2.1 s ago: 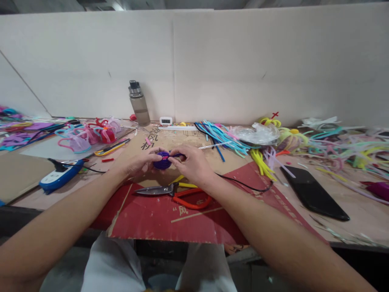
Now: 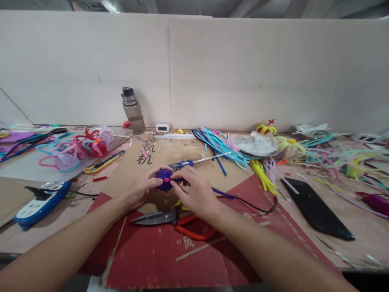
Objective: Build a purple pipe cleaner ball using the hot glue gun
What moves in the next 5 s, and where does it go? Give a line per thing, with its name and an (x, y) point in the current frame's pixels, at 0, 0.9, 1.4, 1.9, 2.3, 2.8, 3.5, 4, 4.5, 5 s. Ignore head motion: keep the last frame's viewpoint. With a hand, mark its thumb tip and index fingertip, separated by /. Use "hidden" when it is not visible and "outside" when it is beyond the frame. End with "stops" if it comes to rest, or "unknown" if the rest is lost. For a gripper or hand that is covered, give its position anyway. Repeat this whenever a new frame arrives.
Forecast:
purple pipe cleaner ball: (165, 179) (164, 179) (168, 170) (166, 175) stops
left hand: (165, 180)/(172, 171) (163, 178)/(169, 168) (168, 172)/(171, 156) (166, 176)/(169, 163) stops
right hand: (174, 182)/(171, 181) (172, 181)/(171, 181) (178, 176)/(176, 175) (174, 180)/(174, 180) stops

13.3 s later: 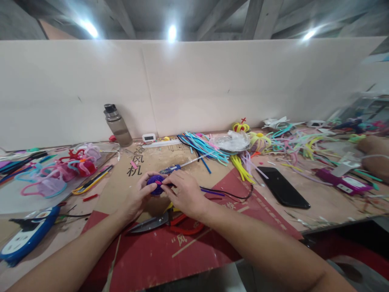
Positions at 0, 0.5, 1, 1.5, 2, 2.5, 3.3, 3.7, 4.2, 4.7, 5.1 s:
purple pipe cleaner ball: (156, 184) (156, 184) (155, 181) (153, 181) (152, 181) (147, 179) (140, 175) (138, 174) stops
blue hot glue gun: (171, 169) (171, 169) (171, 169) (171, 169) (171, 169) (172, 173) (178, 153) (172, 155) (167, 162) (165, 164) (165, 164)
left hand: (159, 183)/(160, 176) (159, 185)/(161, 175) (160, 184)/(159, 173) (154, 182)/(157, 175) (151, 181)/(155, 167) (149, 179)/(150, 172) (142, 174)/(142, 167) (140, 171)/(139, 165) stops
right hand: (163, 186)/(164, 186) (164, 185)/(165, 186) (162, 186)/(165, 187) (160, 187)/(160, 187) (164, 191)/(157, 190) (175, 180)/(181, 174) (181, 162)/(181, 159) (175, 165)/(178, 162) (172, 172)/(174, 172) (172, 173)/(170, 172) (172, 173)/(170, 170)

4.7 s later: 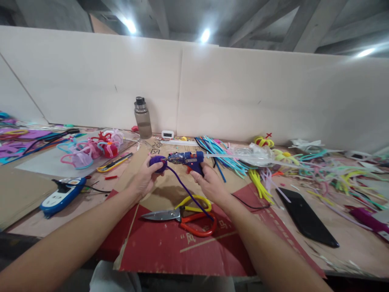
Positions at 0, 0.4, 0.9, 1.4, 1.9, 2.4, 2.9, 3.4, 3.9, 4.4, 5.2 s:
purple pipe cleaner ball: (158, 164) (158, 164) (157, 164) (157, 163) (159, 165) (157, 164) (159, 163) (170, 174) (171, 178) (172, 181) (173, 186)
blue hot glue gun: (190, 160) (190, 160) (190, 160) (190, 159) (191, 159) (191, 159) (191, 170) (194, 171) stops
left hand: (163, 164)/(161, 157) (163, 163)/(160, 158) (162, 162)/(160, 157) (162, 161)/(159, 156) (164, 164)/(162, 158) (161, 162)/(159, 156) (163, 162)/(162, 157) (172, 172)/(173, 168) (173, 175)/(175, 172) (177, 179)/(177, 176) (179, 187)/(180, 183)
right hand: (192, 170)/(190, 169) (192, 170)/(190, 167) (192, 170)/(190, 168) (193, 170)/(191, 168) (192, 170)/(191, 167) (193, 170)/(194, 169) (195, 174)/(196, 174) (181, 181)/(174, 178) (183, 175)/(181, 176) (182, 177)/(183, 177) (179, 182)/(183, 181)

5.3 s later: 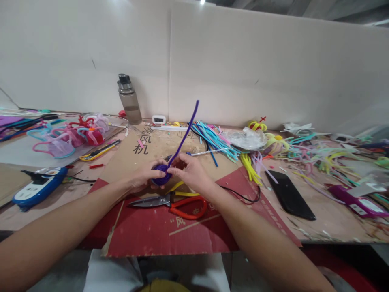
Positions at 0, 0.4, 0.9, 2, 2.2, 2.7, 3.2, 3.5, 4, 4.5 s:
left hand: (167, 175)/(168, 169) (168, 179)/(172, 172) (167, 182)/(173, 175) (166, 183)/(173, 174) (168, 183)/(173, 174) (169, 178)/(171, 171) (169, 180)/(173, 172) (172, 184)/(172, 172) (170, 182)/(172, 171) (169, 182)/(172, 170)

